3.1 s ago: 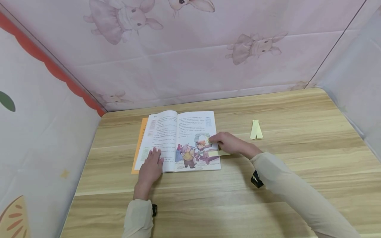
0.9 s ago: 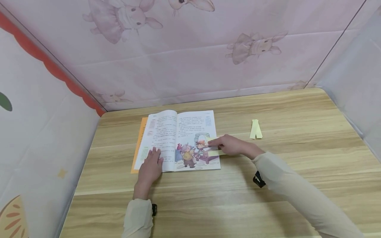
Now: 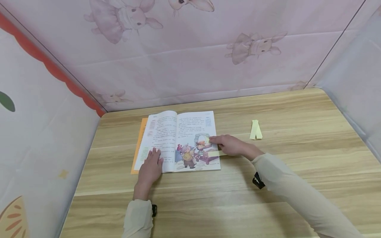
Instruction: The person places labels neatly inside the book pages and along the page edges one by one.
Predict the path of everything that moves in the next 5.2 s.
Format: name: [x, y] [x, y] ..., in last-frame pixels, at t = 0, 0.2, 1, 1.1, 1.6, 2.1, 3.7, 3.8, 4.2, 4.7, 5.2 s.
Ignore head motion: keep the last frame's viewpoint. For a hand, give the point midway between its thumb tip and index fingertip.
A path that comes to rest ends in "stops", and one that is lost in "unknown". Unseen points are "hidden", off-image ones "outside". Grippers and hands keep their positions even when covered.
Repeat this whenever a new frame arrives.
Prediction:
yellow sticky label strip: [208, 140] [208, 140] [212, 139] [210, 140] [214, 139] [215, 139] [217, 137] stops
right hand: [211, 142] [211, 142] [212, 144] [212, 143] [213, 145] [218, 143] [234, 131] [235, 131] [241, 126] [250, 124] [254, 128]

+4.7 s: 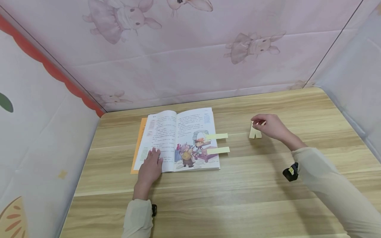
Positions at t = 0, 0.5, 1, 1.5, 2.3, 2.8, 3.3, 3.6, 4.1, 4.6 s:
yellow sticky label strip: [252, 131] [253, 129] [253, 128] [253, 128] [252, 129] [252, 128] [253, 126] [254, 126] stops

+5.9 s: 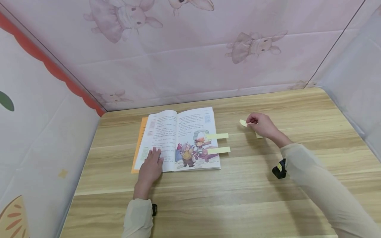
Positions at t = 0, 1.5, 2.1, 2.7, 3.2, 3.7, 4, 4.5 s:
yellow sticky label strip: [245, 124] [222, 129] [216, 130] [214, 130] stops
right hand: [245, 124] [221, 127] [215, 129] [213, 129] stops

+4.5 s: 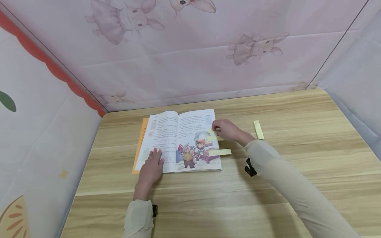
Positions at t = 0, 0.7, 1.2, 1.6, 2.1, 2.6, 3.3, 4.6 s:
right hand: [212, 132] [212, 133] [212, 134] stops

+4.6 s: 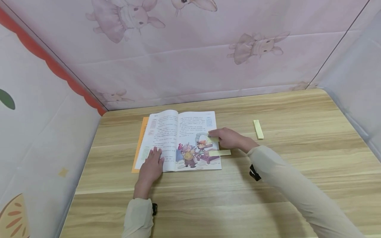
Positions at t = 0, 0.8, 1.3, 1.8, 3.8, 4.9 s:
yellow sticky label strip: [210, 134] [215, 133] [211, 133] [210, 133] [216, 133] [219, 130]
right hand: [212, 136] [216, 138] [214, 136] [211, 137] [217, 140] [225, 135]

